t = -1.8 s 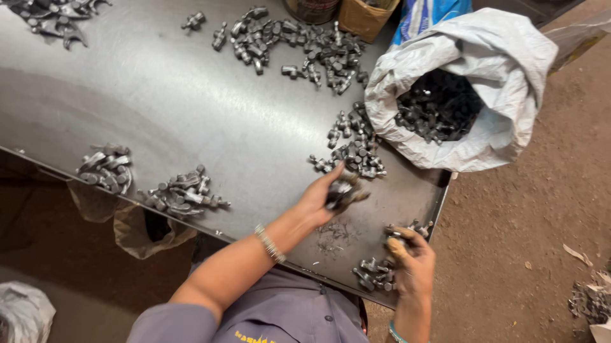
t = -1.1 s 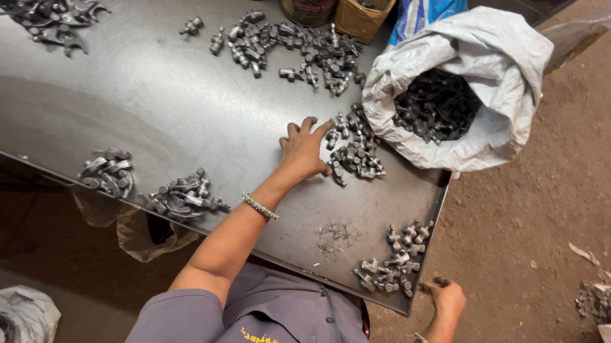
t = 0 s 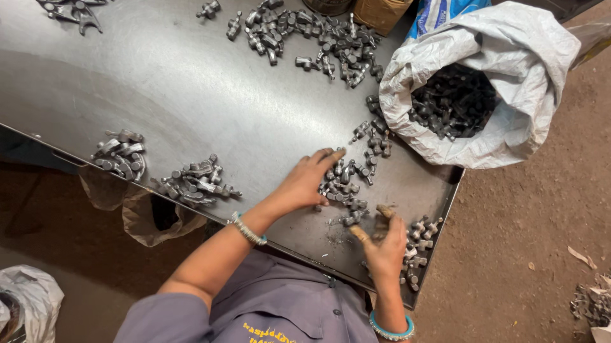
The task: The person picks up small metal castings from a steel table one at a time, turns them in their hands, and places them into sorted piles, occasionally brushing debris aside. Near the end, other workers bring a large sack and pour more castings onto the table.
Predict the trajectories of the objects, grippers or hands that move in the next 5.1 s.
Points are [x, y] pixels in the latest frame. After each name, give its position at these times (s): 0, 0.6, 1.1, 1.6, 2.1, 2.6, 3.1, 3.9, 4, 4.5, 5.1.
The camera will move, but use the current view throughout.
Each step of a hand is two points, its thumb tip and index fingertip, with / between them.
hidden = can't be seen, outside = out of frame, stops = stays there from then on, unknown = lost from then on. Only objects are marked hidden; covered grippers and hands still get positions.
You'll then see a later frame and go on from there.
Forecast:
bunch of metal castings: [344, 185] [335, 177] [335, 177] [335, 177] [335, 177] [315, 207] [323, 207] [319, 212] [310, 210] [306, 191] [324, 207]
left hand: [327, 208]/[343, 149] [306, 193]/[309, 172] [326, 199]/[335, 212] [313, 197]/[304, 174] [329, 214]/[327, 201] [323, 193]/[327, 194] [339, 215]/[337, 202] [325, 189]/[332, 204] [321, 185]/[327, 196] [314, 170]/[321, 178] [329, 188]/[338, 192]
right hand: [352, 229]/[379, 209] [361, 231]/[374, 212] [355, 232]/[359, 217] [357, 214]/[365, 202] [368, 219]/[365, 210] [348, 198]/[345, 183] [368, 214]/[376, 199] [339, 225]/[344, 209] [336, 214]/[344, 200] [352, 214]/[363, 202] [349, 195]/[352, 190]

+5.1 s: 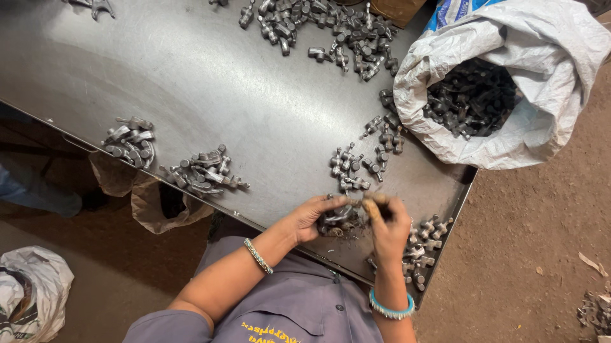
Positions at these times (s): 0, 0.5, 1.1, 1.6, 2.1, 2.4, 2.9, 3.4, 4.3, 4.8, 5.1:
bunch of metal castings: [339, 218] [329, 176] [330, 207] [314, 183] [324, 194] [356, 180] hidden hidden hidden hidden hidden
handful of metal castings: hidden hidden hidden [357, 185] [366, 206] [384, 197] hidden hidden hidden hidden hidden
small metal casting: hidden hidden hidden [319, 131] [319, 131] [319, 131] [319, 131] [340, 167] hidden hidden hidden
small metal casting: hidden hidden hidden hidden hidden hidden hidden [370, 204] [362, 223] [417, 252] [472, 304]
left hand: [344, 197]/[352, 201] [339, 180]/[339, 165] [329, 186]/[338, 189] [324, 171]/[326, 164] [335, 184]/[340, 179] [369, 172]/[368, 169] [370, 138]/[391, 109] [336, 188]/[352, 163] [349, 212]/[346, 211] [345, 209]/[340, 182] [339, 216]/[342, 186]
right hand: [365, 205]/[368, 199] [368, 207]/[377, 196] [368, 211]/[362, 200] [338, 187]/[354, 176] [382, 207]/[371, 200] [399, 189]/[388, 189] [376, 166]/[385, 151] [361, 208]/[373, 194] [376, 230]/[375, 219] [427, 254]/[435, 249] [474, 298]/[491, 306]

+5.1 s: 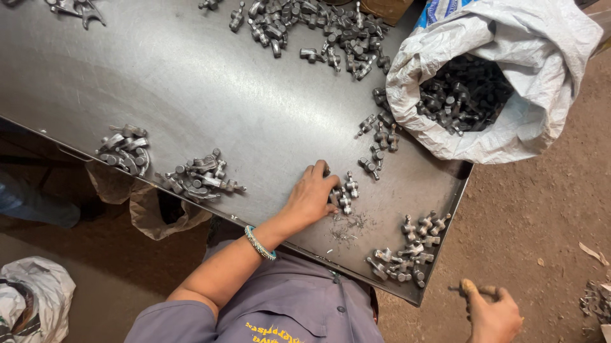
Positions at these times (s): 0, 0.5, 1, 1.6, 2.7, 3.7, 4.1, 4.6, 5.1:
small metal casting: hidden [355, 209] [370, 216] [361, 215] [471, 296] hidden hidden hidden hidden
handful of metal castings: hidden hidden [333, 202] [333, 221] [347, 193] [335, 220] [318, 195] [342, 214] [333, 208]
left hand: [336, 212]/[338, 185] [329, 217]/[326, 191] [339, 215]/[335, 192] [336, 192]/[345, 207] [359, 180]/[354, 172] [345, 196]/[343, 212] [324, 168]/[328, 182] [348, 202]/[351, 194] [342, 189]/[339, 192]
right hand: [465, 283]/[482, 291] [336, 217]/[360, 200] [374, 224]/[378, 214] [361, 211]/[363, 202] [471, 295]/[487, 292] [374, 214]/[370, 206] [333, 214]/[352, 199] [360, 215]/[357, 208] [361, 202]/[363, 197]

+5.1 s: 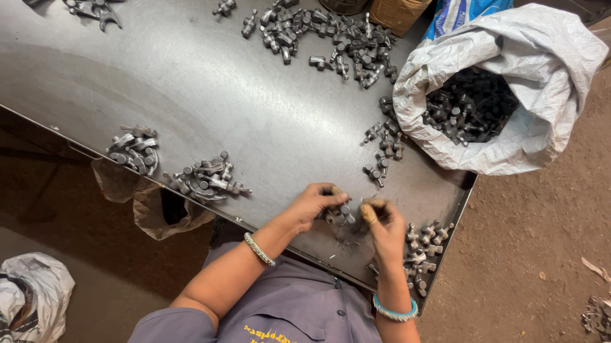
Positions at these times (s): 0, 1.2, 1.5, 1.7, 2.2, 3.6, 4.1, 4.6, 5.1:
handful of metal castings: [337, 212] [341, 229] [339, 228] [326, 217] [319, 210] hidden hidden hidden hidden
bunch of metal castings: [387, 135] [387, 135] [387, 135] [387, 135] [387, 135] [392, 133] [374, 157] [349, 194] [349, 191]
left hand: [346, 195]/[344, 197] [355, 221]/[349, 223] [346, 205]/[349, 219] [335, 190]/[341, 201] [338, 211]/[339, 204] [380, 117]/[387, 83] [373, 162]/[385, 140] [316, 206]/[327, 175] [335, 207]/[333, 185]
right hand: [364, 208]/[366, 203] [375, 225]/[377, 213] [368, 226]/[368, 218] [353, 216]/[360, 203] [370, 213]/[378, 201] [392, 156]/[412, 143] [362, 178]/[374, 161] [350, 233]/[362, 211] [349, 234]/[363, 223]

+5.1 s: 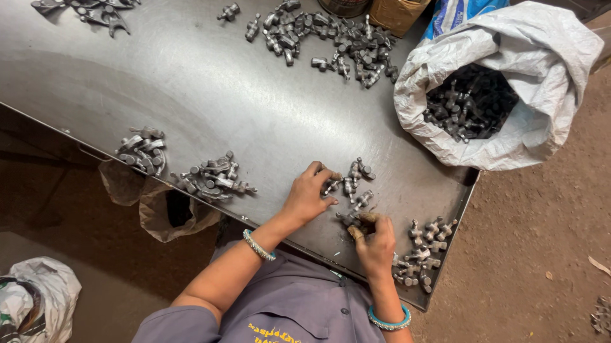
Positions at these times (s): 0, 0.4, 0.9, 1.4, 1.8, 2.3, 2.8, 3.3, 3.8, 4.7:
bunch of metal castings: [351, 184] [352, 180] [352, 180] [352, 180] [352, 180] [352, 180] [353, 176] [341, 186] [329, 198] [330, 191]
small metal casting: [349, 220] [359, 225] [485, 286] hidden hidden hidden hidden hidden hidden hidden
small metal casting: [363, 199] [363, 199] [364, 199] [355, 206] [355, 215] [354, 217] hidden hidden hidden hidden
left hand: [337, 200]/[335, 178] [351, 224]/[347, 214] [357, 220]/[366, 210] [351, 208]/[350, 200] [343, 208]/[345, 208] [350, 207]/[345, 212] [331, 187]/[334, 195] [356, 199]/[358, 178] [336, 184]/[339, 195] [340, 184]/[342, 178]
right hand: [352, 228]/[366, 216] [356, 232]/[372, 223] [479, 284]/[495, 287] [466, 260]/[475, 256] [374, 220]/[374, 206] [375, 215]/[368, 211] [364, 178]/[375, 160] [376, 206]/[372, 194] [361, 183]/[358, 165] [380, 206]/[372, 198]

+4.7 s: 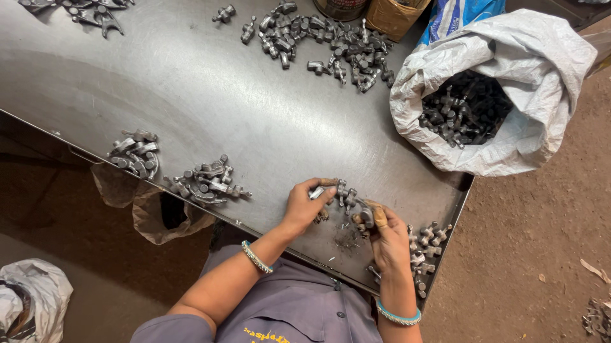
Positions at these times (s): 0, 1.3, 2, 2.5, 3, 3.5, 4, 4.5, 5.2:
bunch of metal castings: [325, 196] [331, 217] [312, 193] [363, 186] hidden hidden hidden hidden hidden
handful of metal castings: [364, 218] [356, 220] [362, 207] [398, 195] hidden hidden hidden hidden hidden
large pile of metal castings: [329, 43] [329, 43] [329, 43] [329, 43] [329, 43] [320, 35] [316, 75] [315, 145] [314, 154]
small cluster of metal castings: hidden hidden hidden hidden hidden hidden [319, 30] [317, 38] [315, 117]
left hand: [335, 189]/[337, 183] [327, 185]/[338, 201] [311, 169]/[316, 179] [369, 163]/[373, 175] [403, 117]/[401, 100] [284, 39]/outside [292, 97]/[305, 50] [265, 17]/outside [306, 147]/[302, 100]
right hand: [374, 211]/[366, 202] [354, 213]/[349, 204] [366, 210]/[370, 198] [401, 191]/[402, 185] [436, 119]/[448, 109] [347, 32]/[375, 17] [321, 94]/[341, 69] [305, 60]/[318, 42] [312, 119]/[315, 99]

